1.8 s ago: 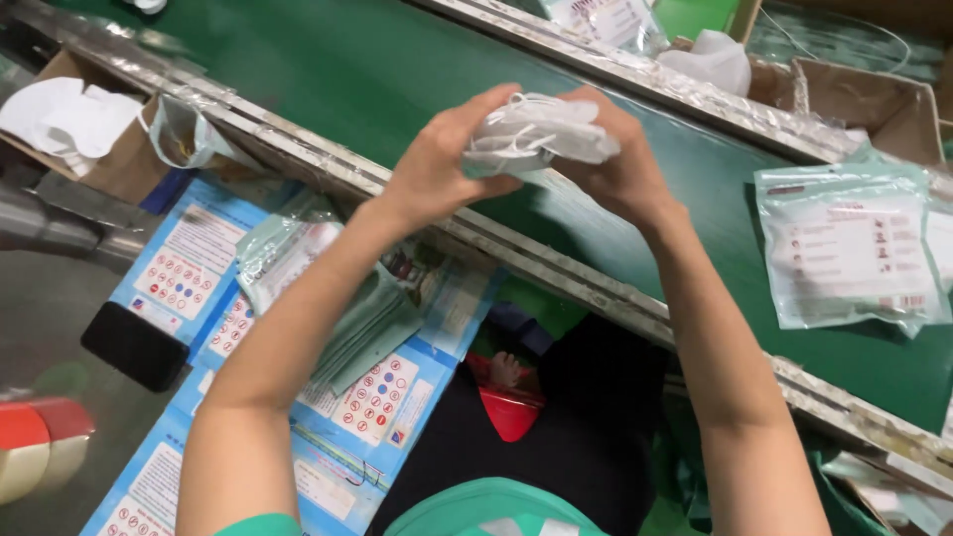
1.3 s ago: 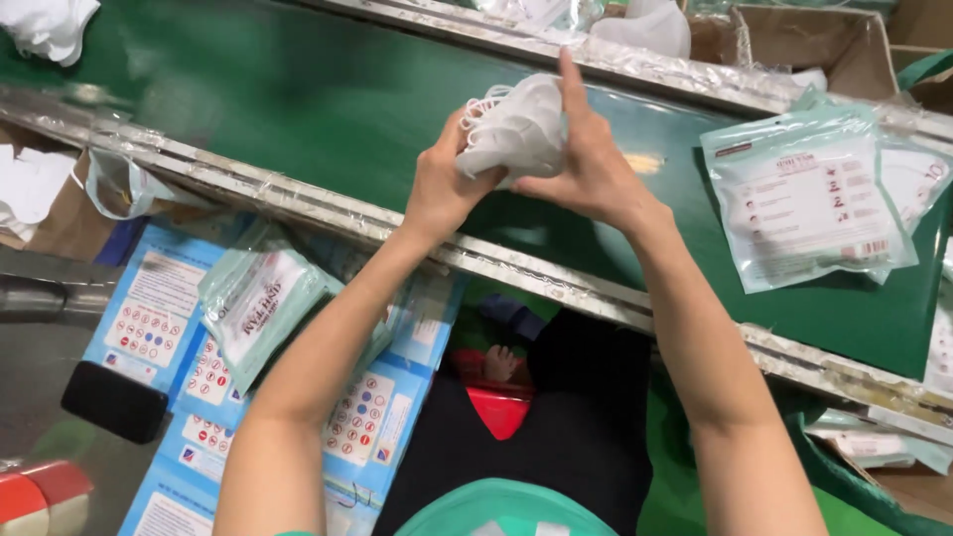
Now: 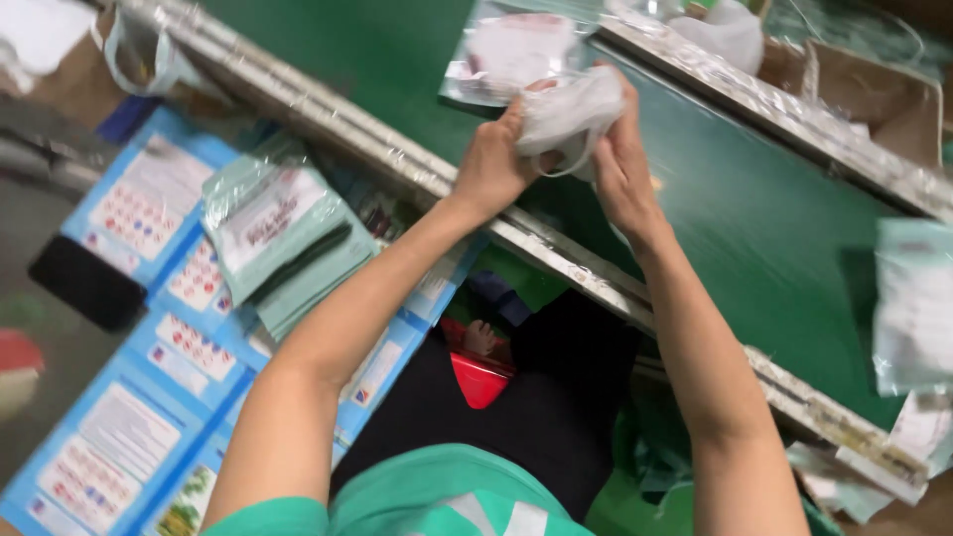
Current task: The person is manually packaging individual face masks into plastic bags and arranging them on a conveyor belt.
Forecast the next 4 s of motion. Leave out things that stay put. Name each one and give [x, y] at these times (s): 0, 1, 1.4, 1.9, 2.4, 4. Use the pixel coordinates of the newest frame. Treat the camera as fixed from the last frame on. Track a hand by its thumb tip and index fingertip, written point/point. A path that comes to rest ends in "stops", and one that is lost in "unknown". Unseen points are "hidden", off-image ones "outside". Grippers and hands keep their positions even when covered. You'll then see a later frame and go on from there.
stack of white face masks: [570, 116] [330, 220] [367, 219] [395, 224] [405, 168] hidden
mint-green printed zip bag: [271, 216] [201, 203] [271, 184] [308, 144] [402, 156] [573, 396]
left hand: [558, 157]/[543, 103] [300, 220]/[293, 208] [303, 215]/[295, 224] [378, 247]/[368, 213] [465, 300]/[471, 282] unknown
right hand: [587, 134]/[602, 69] [355, 203]/[355, 179] [368, 206]/[380, 188] [427, 210]/[442, 172] [465, 252]/[465, 227] [547, 351]/[550, 340]

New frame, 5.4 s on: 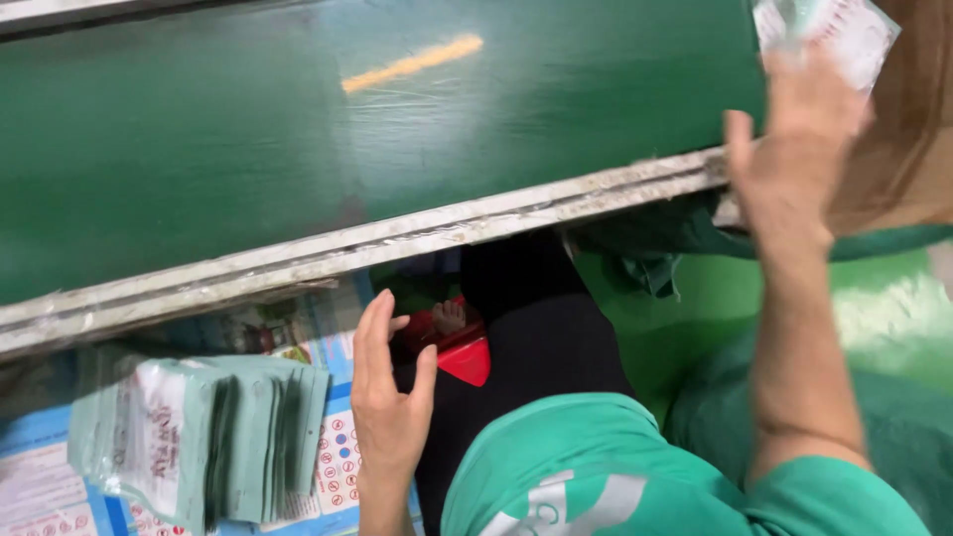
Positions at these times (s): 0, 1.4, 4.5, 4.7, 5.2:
green sack lined with cardboard: [886, 141] [875, 83] [836, 144] [866, 148] [926, 143]
left hand: [426, 350]/[380, 295] [508, 328]/[495, 271] [427, 184]/[426, 160] [540, 223]/[552, 188] [667, 240]/[689, 184]
right hand: [730, 130]/[764, 77] [837, 145]/[845, 135] [809, 164]/[802, 150] [751, 212]/[753, 190] [894, 172]/[890, 175]

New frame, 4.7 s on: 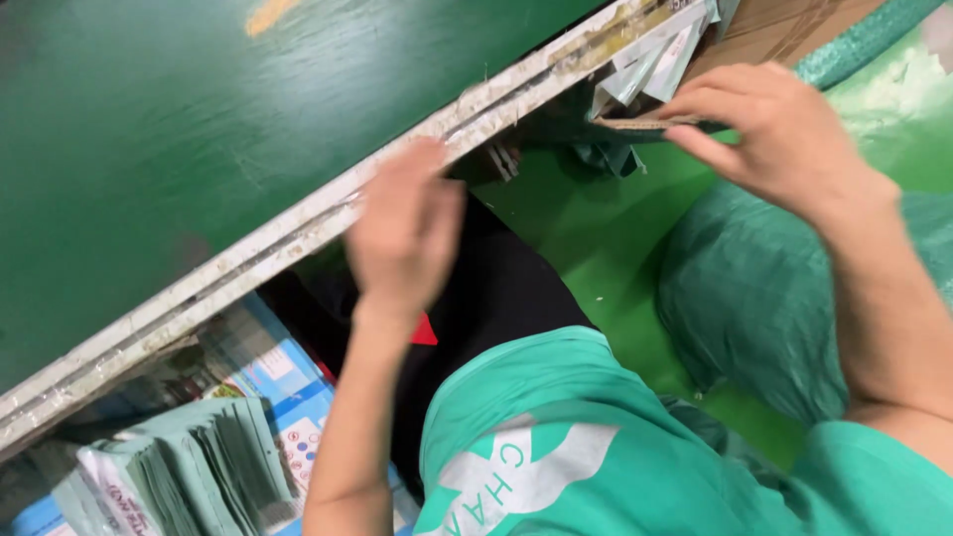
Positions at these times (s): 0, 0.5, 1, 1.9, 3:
green sack lined with cardboard: [759, 52] [778, 47] [665, 135] hidden hidden
left hand: [440, 188]/[437, 151] [563, 190]/[564, 128] [351, 197]/[302, 143] [169, 186]/[142, 167] [153, 184]/[129, 166]
right hand: [672, 138]/[670, 114] [794, 76]/[786, 82] unknown

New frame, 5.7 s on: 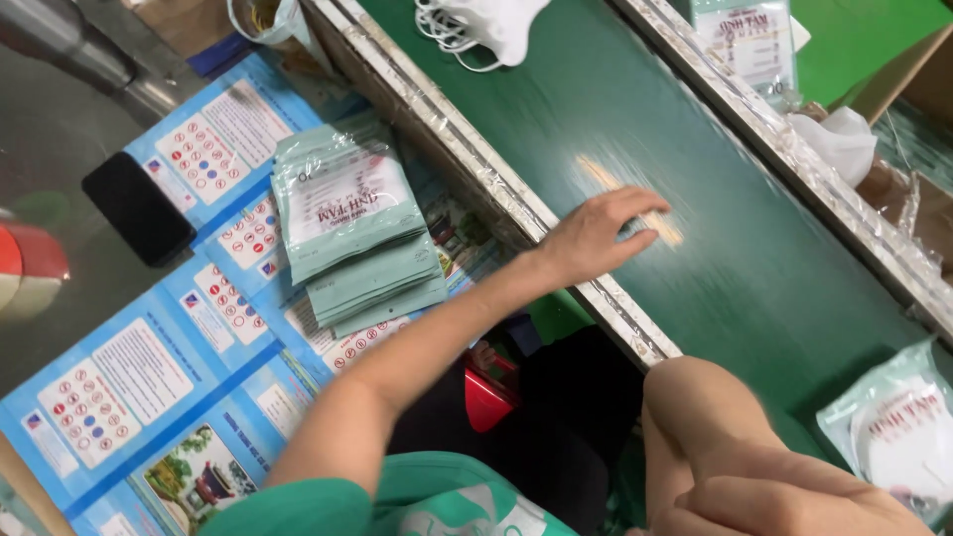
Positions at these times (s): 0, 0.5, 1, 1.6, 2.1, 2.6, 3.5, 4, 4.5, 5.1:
stack of white face masks: [484, 24] [484, 24] [484, 24] [615, 116] [684, 135] [712, 145] [500, 179] [349, 209] [410, 208] [413, 227]
mint-green printed zip bag: [345, 197] [345, 197] [345, 197] [345, 197] [345, 197] [345, 197] [325, 166] [324, 167] [443, 140] [510, 180]
left hand: [650, 223]/[660, 194] outside unknown

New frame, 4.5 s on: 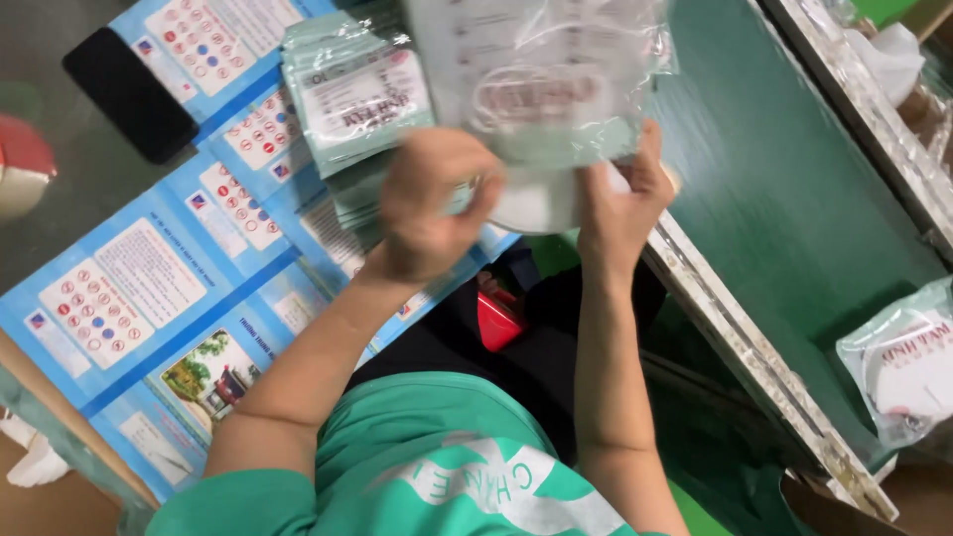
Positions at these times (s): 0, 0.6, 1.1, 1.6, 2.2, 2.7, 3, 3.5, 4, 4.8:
stack of white face masks: [539, 156] [536, 179] hidden hidden hidden hidden hidden hidden hidden hidden
mint-green printed zip bag: [536, 71] [594, 122] [622, 279] [614, 303] [625, 278] [952, 297] outside stops
filled bag of face masks: hidden [722, 185] [722, 185] [722, 185] [722, 185] [722, 185] [699, 160] [906, 303] [909, 340] [909, 340]
stack of white face masks: hidden hidden hidden hidden hidden hidden hidden outside [834, 76] [740, 100]
left hand: [519, 180]/[497, 163] [550, 220]/[552, 175] [609, 310]/[617, 271] [577, 282]/[568, 266] [594, 281]/[582, 271] outside unknown
right hand: [572, 149]/[593, 119] [593, 236]/[593, 207] [613, 292]/[646, 282] [708, 286]/[689, 289] [652, 274]/[647, 283] [850, 322]/[916, 306] [657, 218]/[689, 154] [771, 228]/[819, 177] [808, 110]/[818, 88] [715, 136]/[872, 55]

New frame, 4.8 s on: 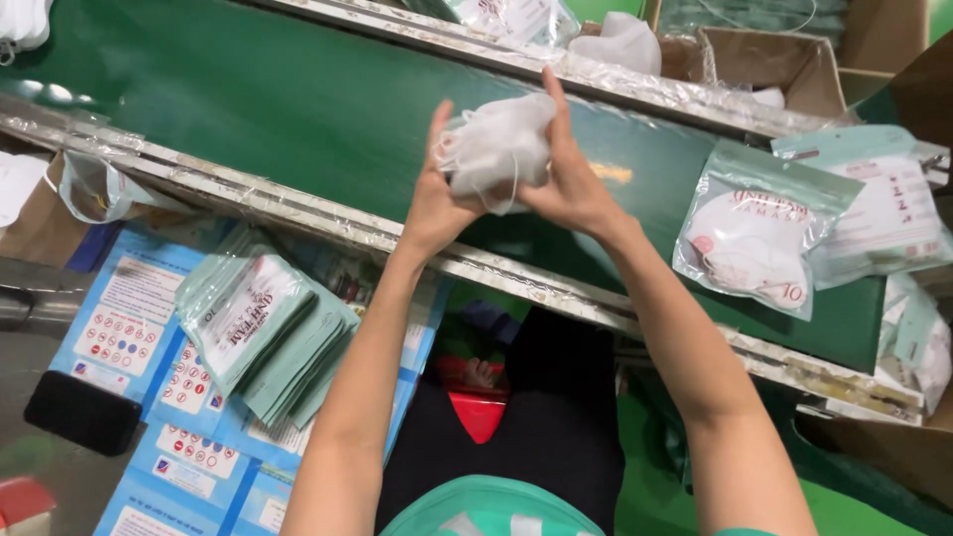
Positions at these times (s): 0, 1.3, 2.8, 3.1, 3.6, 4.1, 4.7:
stack of white face masks: [496, 149] [507, 134] [304, 300] [335, 293] [347, 246] hidden hidden
mint-green printed zip bag: [241, 310] [241, 310] [234, 262] [296, 248] [353, 252] [408, 338] [421, 359]
left hand: [511, 199]/[452, 103] [497, 182]/[469, 133] [288, 341]/[260, 342] [327, 314]/[311, 290] [437, 347]/[439, 317] [367, 352]/[352, 339] [369, 356]/[365, 356]
right hand: [503, 180]/[552, 73] [529, 161]/[530, 114] [316, 285]/[322, 262] [347, 281]/[360, 244] [427, 290]/[415, 288] [434, 338]/[429, 316] [477, 298]/[481, 301]

